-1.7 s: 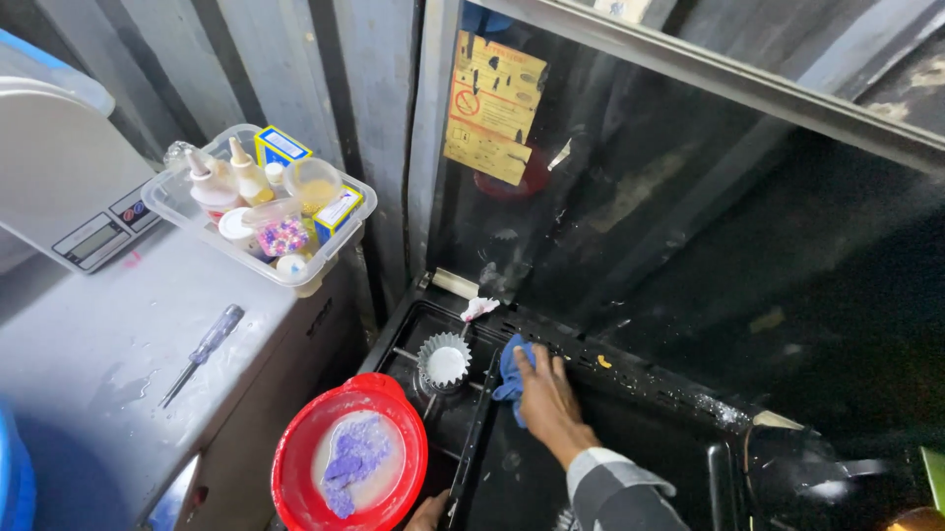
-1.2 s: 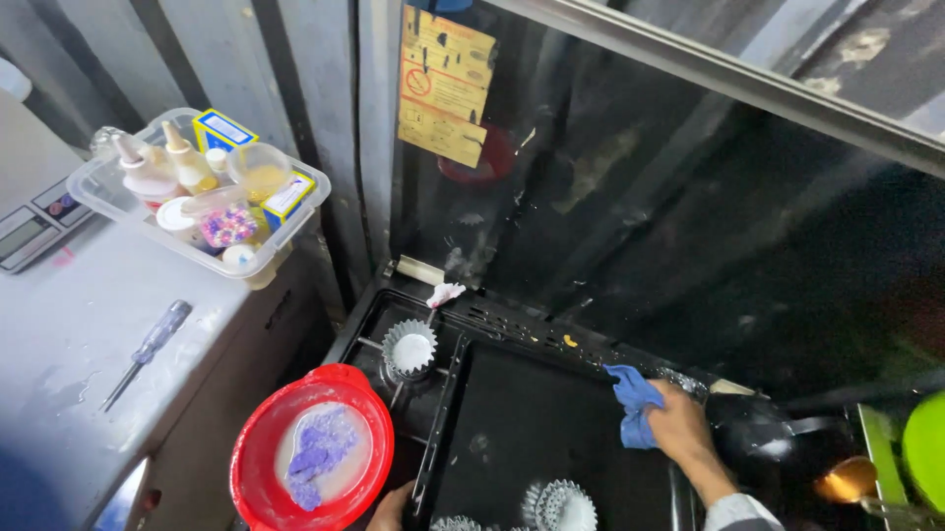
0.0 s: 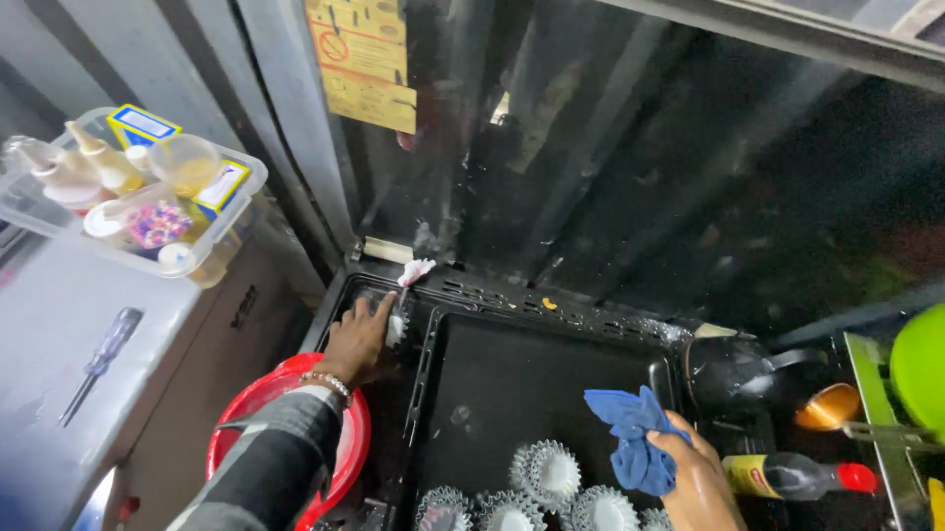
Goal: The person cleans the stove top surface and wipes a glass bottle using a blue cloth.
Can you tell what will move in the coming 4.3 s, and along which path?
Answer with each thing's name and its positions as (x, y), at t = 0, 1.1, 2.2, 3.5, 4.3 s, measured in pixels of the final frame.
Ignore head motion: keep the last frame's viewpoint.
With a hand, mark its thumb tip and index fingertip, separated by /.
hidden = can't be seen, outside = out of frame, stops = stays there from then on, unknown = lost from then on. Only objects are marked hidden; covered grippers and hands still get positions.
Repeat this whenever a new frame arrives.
blue cloth: (638, 435) (667, 467) (680, 472) (622, 461) (614, 455)
stack of fluted metal baking cups: (390, 323) (463, 371) (511, 411) stops
left hand: (396, 374)/(392, 293) (480, 418)/(476, 345) (511, 446)/(524, 369) (662, 496)/(646, 444) (646, 467)/(645, 455)
right hand: (657, 437)/(656, 421) (696, 471)/(684, 442) (718, 480)/(705, 453) (656, 455)/(641, 424) outside/(639, 487)

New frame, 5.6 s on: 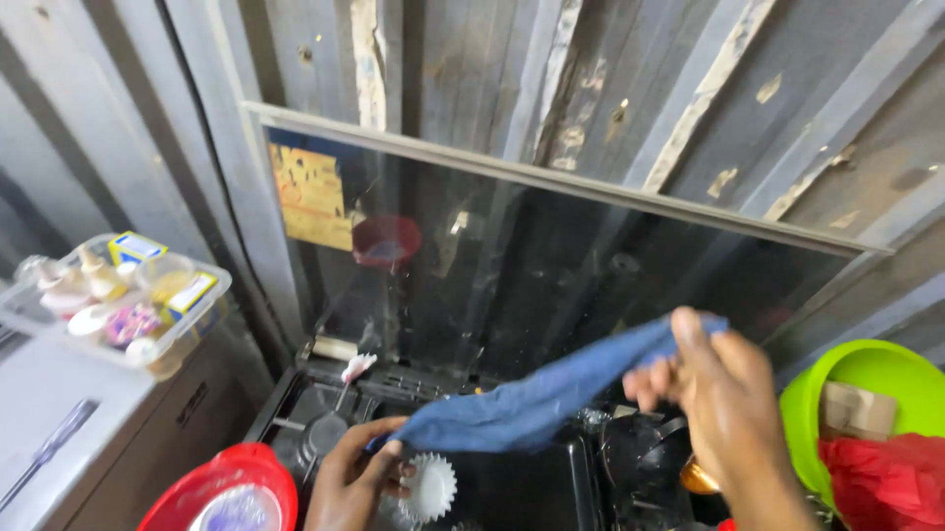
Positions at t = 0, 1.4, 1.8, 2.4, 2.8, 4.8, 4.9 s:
blue cloth: (539, 398) (633, 282) (633, 282) (633, 282) (633, 282) hidden hidden
black baking tray: (502, 479) (502, 479) (502, 479) outside outside hidden hidden
stack of fluted metal baking cups: (425, 487) (425, 487) (425, 487) (425, 487) (429, 506) hidden hidden
left hand: (399, 446)/(406, 426) outside outside outside outside unknown
right hand: (681, 319)/(663, 367) outside outside outside outside unknown

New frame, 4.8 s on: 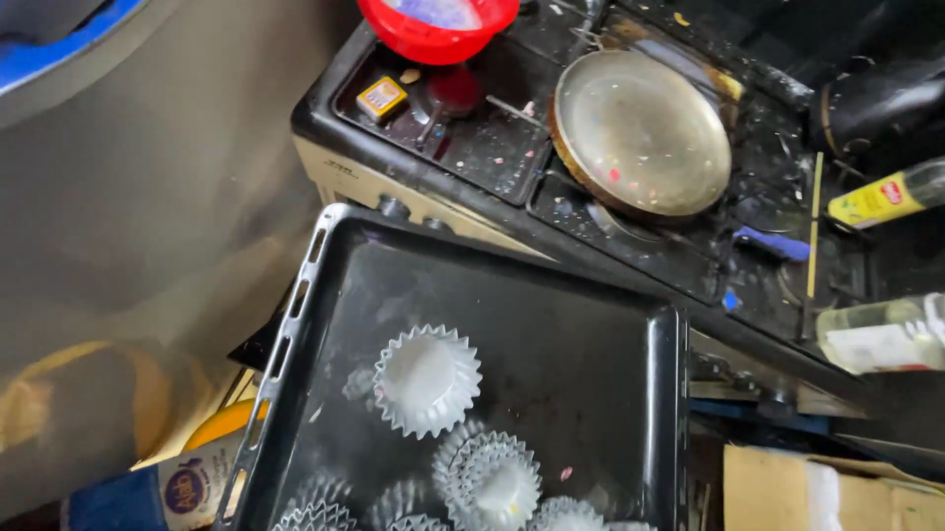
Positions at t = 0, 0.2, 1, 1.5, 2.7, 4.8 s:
black baking tray: hidden hidden (433, 360) (422, 349) (456, 312) hidden
stack of fluted metal baking cups: hidden hidden (391, 325) (389, 309) (420, 250) hidden

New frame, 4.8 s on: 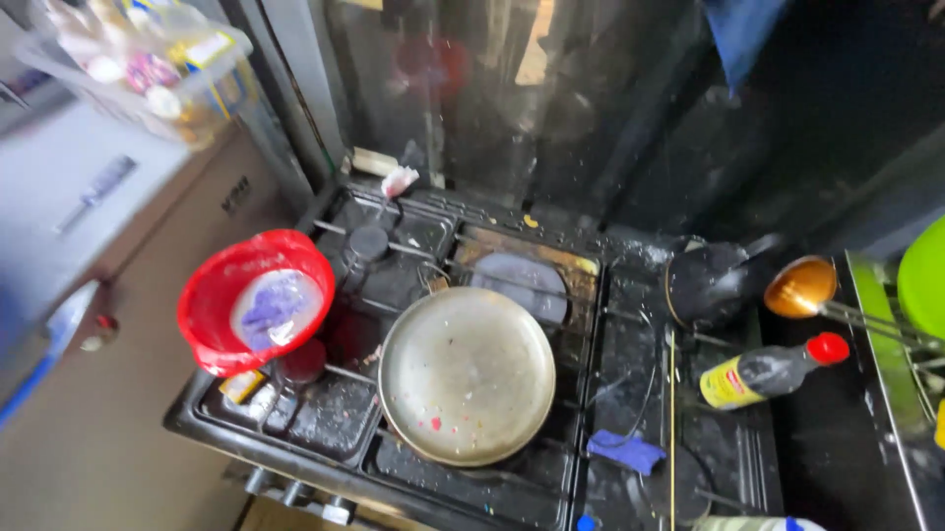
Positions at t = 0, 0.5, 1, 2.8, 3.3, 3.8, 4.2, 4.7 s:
blue cloth: (741, 32) (741, 32) (741, 32) (741, 32) (741, 32) (741, 32) outside (543, 149)
glass bottle with red cap and yellow label: (765, 375) (765, 375) (765, 375) (746, 369) (782, 361) (577, 279) (488, 241) (509, 158)

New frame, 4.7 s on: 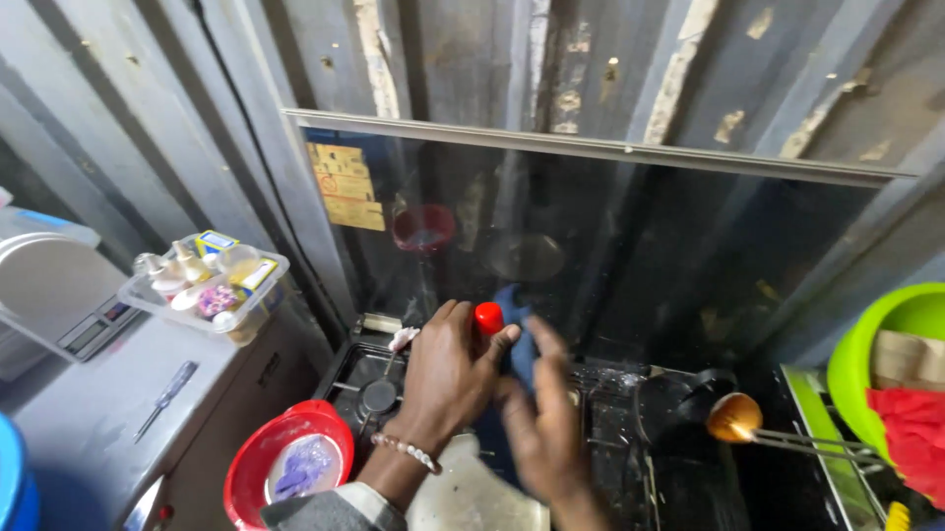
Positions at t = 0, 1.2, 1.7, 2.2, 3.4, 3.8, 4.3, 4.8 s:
blue cloth: (511, 361) (588, 486) (597, 487) (644, 471) (638, 438) (577, 489) (580, 488) (603, 492)
glass bottle with red cap and yellow label: (489, 369) (596, 420) (617, 437) (640, 507) (624, 433) (589, 438) (583, 452) (595, 466)
left hand: (515, 325)/(475, 344) (623, 372)/(576, 397) (640, 397)/(608, 405) (579, 441)/(574, 468) (638, 424)/(607, 411) (607, 403)/(576, 408) (593, 401)/(563, 411) (615, 434)/(585, 437)
right hand: (509, 386)/(530, 341) (598, 421)/(606, 370) (599, 423)/(587, 380) (702, 405)/(653, 403) (693, 385)/(637, 381) (591, 462)/(600, 417) (568, 492)/(588, 434) (564, 495)/(616, 444)

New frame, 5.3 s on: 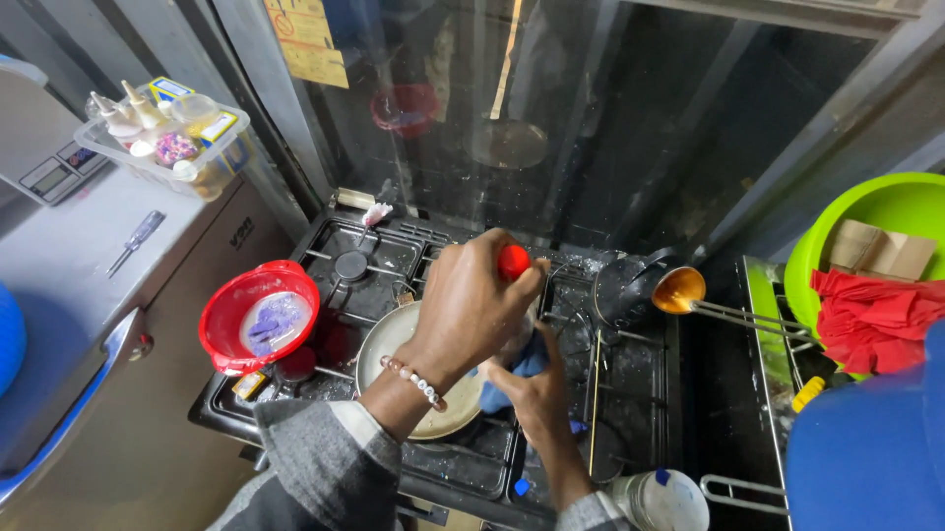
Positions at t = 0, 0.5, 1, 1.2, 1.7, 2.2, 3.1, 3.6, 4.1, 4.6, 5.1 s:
blue cloth: (514, 373) (501, 386) (465, 333) (468, 316) (478, 339) (486, 379) (496, 374) (525, 319) (518, 321) (496, 332) (471, 357)
glass bottle with red cap and yellow label: (512, 313) (490, 291) (456, 268) (461, 268) (452, 256) (460, 256) (450, 252) (496, 264) (526, 262) (521, 269) (493, 295)
left hand: (540, 261)/(513, 279) (521, 314)/(497, 288) (451, 278)/(472, 270) (449, 280)/(476, 275) (447, 255)/(468, 258) (484, 271)/(480, 275) (499, 274)/(459, 252) (538, 324)/(469, 245) (510, 325)/(495, 254) (469, 289)/(481, 295) (457, 258)/(464, 284)
right hand: (485, 366)/(513, 337) (481, 382)/(495, 325) (448, 369)/(461, 301) (459, 306)/(479, 244) (473, 343)/(496, 295) (528, 318)/(501, 311) (509, 363)/(531, 326) (573, 292)/(531, 257) (533, 269)/(525, 247) (520, 304)/(522, 256) (490, 314)/(493, 278)

